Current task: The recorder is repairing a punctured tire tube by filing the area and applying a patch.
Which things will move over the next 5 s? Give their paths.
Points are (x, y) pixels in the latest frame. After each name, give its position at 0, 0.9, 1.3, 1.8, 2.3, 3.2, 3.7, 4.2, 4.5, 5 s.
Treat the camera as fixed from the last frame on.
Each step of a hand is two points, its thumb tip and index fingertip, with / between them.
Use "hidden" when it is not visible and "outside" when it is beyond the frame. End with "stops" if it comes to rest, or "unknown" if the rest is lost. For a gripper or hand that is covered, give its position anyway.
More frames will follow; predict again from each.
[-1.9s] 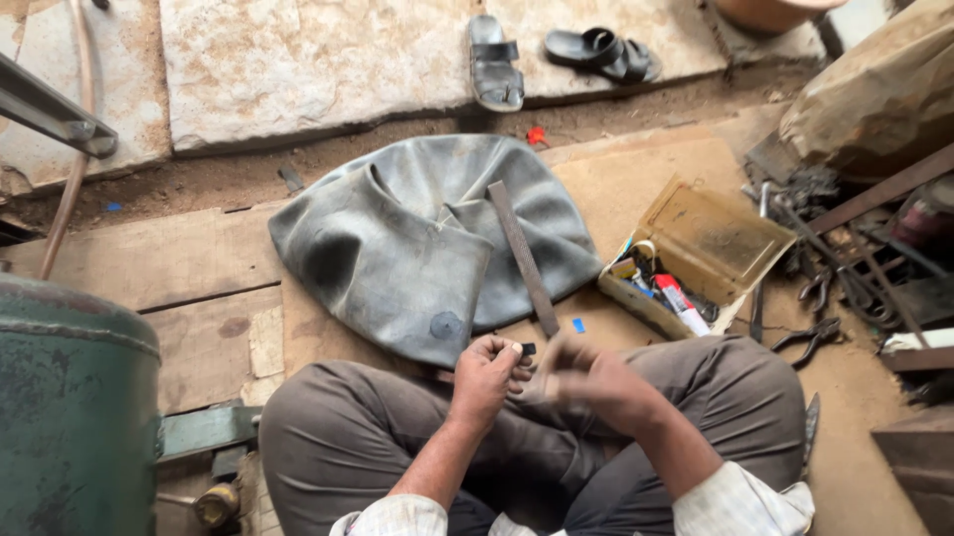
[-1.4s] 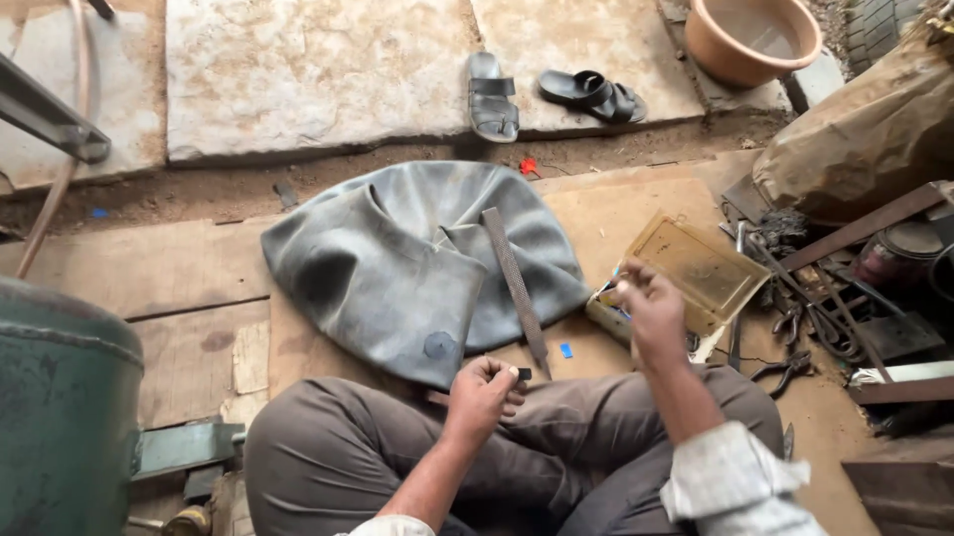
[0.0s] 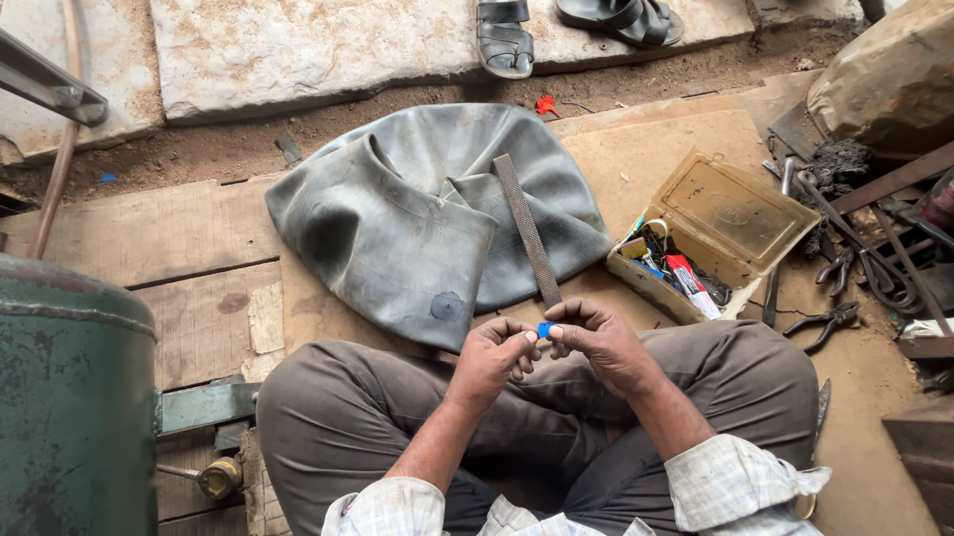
left hand: (530, 332)/(533, 333) (538, 339)/(540, 337) (538, 341)/(540, 340) (539, 343)/(540, 346) (538, 347)/(535, 353) (532, 341)/(530, 344) (531, 341)/(529, 343) stops
right hand: (557, 330)/(550, 317) (554, 329)/(549, 319) (552, 331)/(548, 321) (548, 338)/(547, 326) (547, 342)/(544, 330) (541, 345)/(535, 343) (540, 344)/(534, 339) (540, 344)/(535, 339) (543, 338)/(540, 338) (546, 332)/(542, 327)

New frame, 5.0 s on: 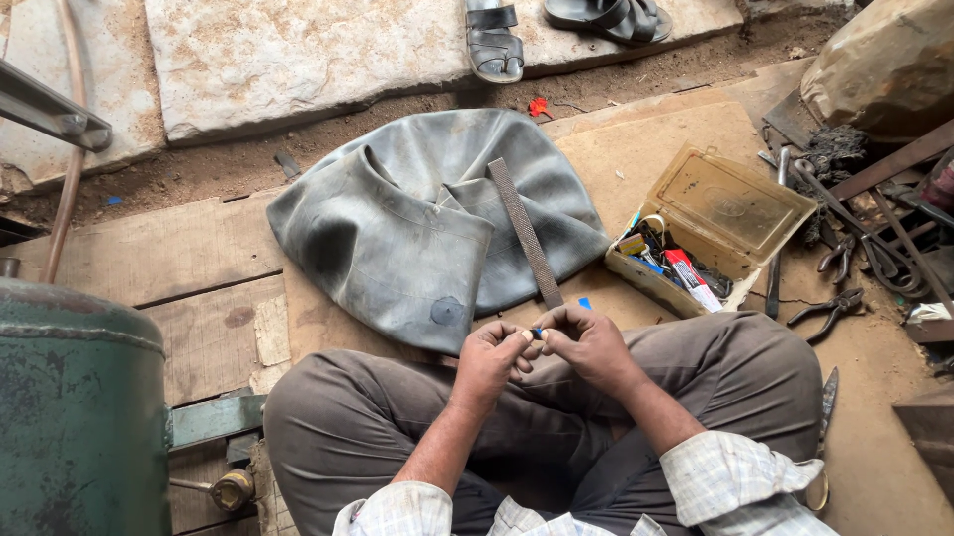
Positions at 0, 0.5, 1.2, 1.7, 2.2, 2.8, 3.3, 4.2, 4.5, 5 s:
gray rubber inner tube: (434, 223) (434, 223) (434, 223) (434, 223) (434, 223) (420, 229) (416, 235) (391, 179) (385, 172) (400, 177)
small black rubber patch: (535, 333) (533, 336) (536, 332) (539, 328) (551, 320) (541, 319) (510, 302) (475, 286) stops
blue patch backing film: (537, 331) (533, 335) (539, 329) (542, 325) (556, 318) (547, 316) (517, 295) hidden hidden (471, 272)
left hand: (525, 332)/(527, 338) (526, 333)/(530, 339) (522, 330)/(529, 334) (525, 330)/(528, 332) (517, 346)/(517, 348) (441, 333)/(414, 336) (409, 305)/(420, 312) (403, 296)/(423, 293) stops
right hand: (545, 333)/(540, 328) (539, 337)/(537, 332) (553, 330)/(548, 315) (546, 328)/(543, 327) (561, 325)/(562, 320) (551, 325)/(545, 307) (524, 305)/(516, 291) (486, 277)/(482, 275) (490, 278)/(482, 275) (484, 283)/(483, 267)

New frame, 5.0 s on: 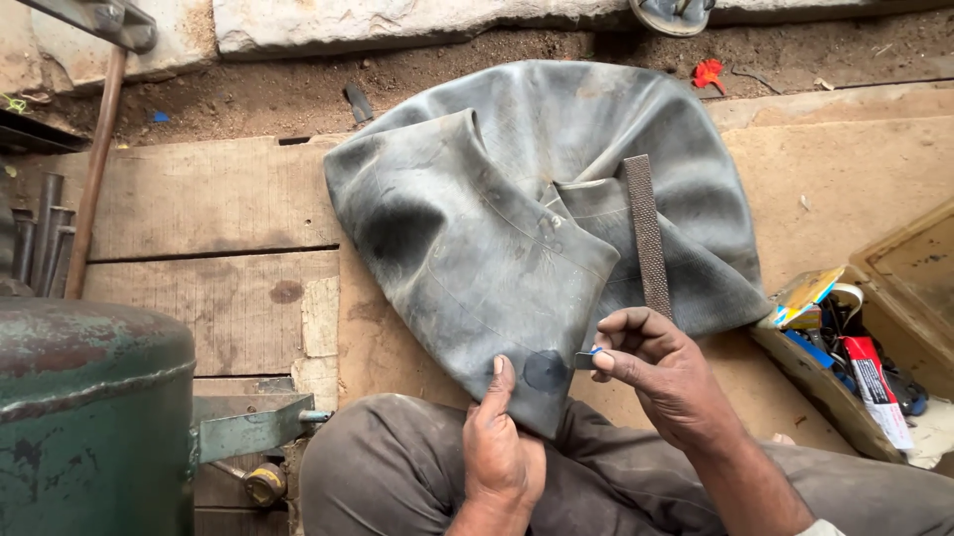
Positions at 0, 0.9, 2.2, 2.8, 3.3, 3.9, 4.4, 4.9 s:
gray rubber inner tube: (534, 223) (532, 220) (528, 223) (531, 224) (531, 230) (510, 267) (512, 262) (506, 272)
small black rubber patch: (584, 360) (549, 369) (545, 366) (541, 362) (544, 361) (537, 356) stops
blue patch backing film: (595, 351) (562, 365) (559, 362) (554, 362) (574, 343) (772, 82) stops
left hand: (493, 359)/(524, 346) (496, 353)/(526, 343) (497, 355)/(517, 339) (534, 368)/(533, 352) (535, 366)/(530, 345) (500, 349)/(518, 326) (494, 346)/(522, 329) (501, 347)/(524, 331)
right hand: (605, 358)/(603, 327) (569, 366)/(578, 335) (564, 364)/(578, 336) (560, 367)/(573, 338) (583, 345)/(598, 314) (674, 315)/(689, 287) (541, 348)/(599, 296) (588, 332)/(621, 292)

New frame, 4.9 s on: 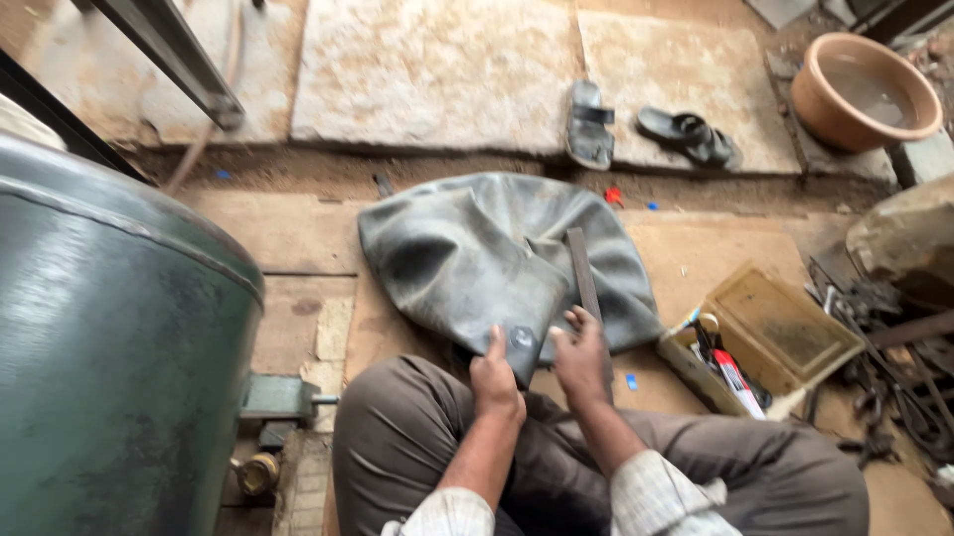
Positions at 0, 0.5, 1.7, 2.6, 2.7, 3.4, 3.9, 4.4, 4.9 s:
gray rubber inner tube: (504, 268) (512, 268) (527, 268) (532, 275) (533, 268) (498, 193) (556, 200) (581, 195) (563, 215)
small black rubber patch: (522, 338) hidden hidden hidden hidden (393, 179) (546, 228) (549, 214) (529, 227)
long metal file: (587, 298) (586, 298) (723, 323) (726, 311) stops
left hand: (495, 328)/(509, 326) (515, 327)/(499, 324) (524, 330)/(514, 326) (494, 233)/(459, 213) (464, 225)/(441, 202) (383, 200)/(336, 196) (534, 234)/(510, 215) (529, 235)/(508, 209) (510, 246)/(486, 221)
right hand: (554, 330)/(574, 309) (590, 349)/(617, 333) (690, 351)/(709, 353) (553, 440)/(572, 441) (552, 430)/(570, 431) (625, 231)/(617, 230) (690, 240)/(682, 222) (703, 240)/(718, 220) (873, 276)/(874, 264)

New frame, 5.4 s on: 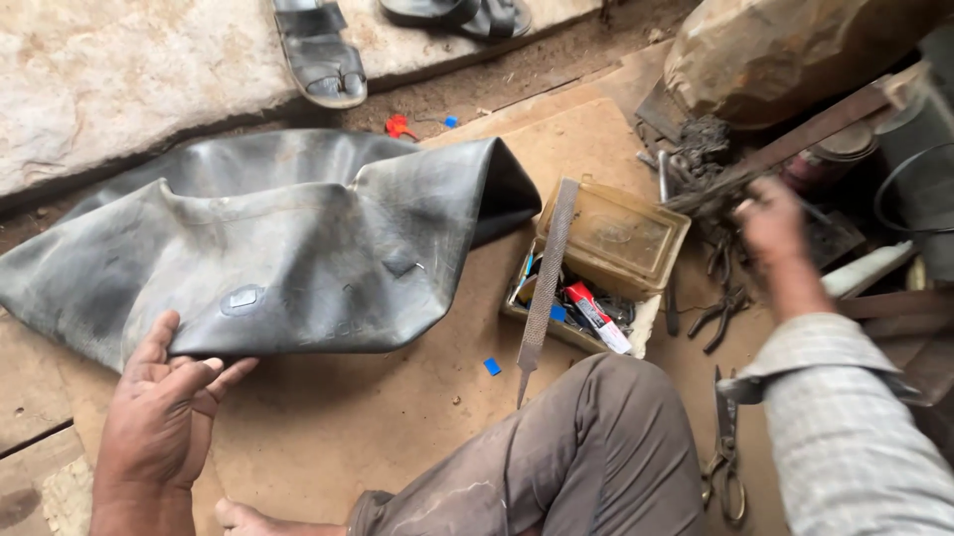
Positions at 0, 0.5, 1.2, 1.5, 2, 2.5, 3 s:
gray rubber inner tube: (283, 246) (272, 270) (200, 284) (200, 279) (187, 281) (204, 280) (232, 278)
small black rubber patch: (243, 298) (228, 293) (202, 284) (199, 280) (194, 275) (205, 279) hidden
dark dirty rag: (704, 141) (817, 162) (389, 371) (370, 351) (428, 312) (375, 352) (327, 389)
left hand: (210, 362)/(177, 318) (196, 356)/(183, 307) (170, 344)/(144, 295) (183, 324)/(155, 274) (172, 334)/(144, 282) (172, 345)/(144, 291) (186, 346)/(162, 293)
right hand: (739, 205)/(748, 182) (948, 83)/(947, 61) (383, 415)/(357, 377) (309, 402)/(326, 390) (294, 407)/(298, 395) (273, 439)/(278, 404) (326, 435)/(311, 413)

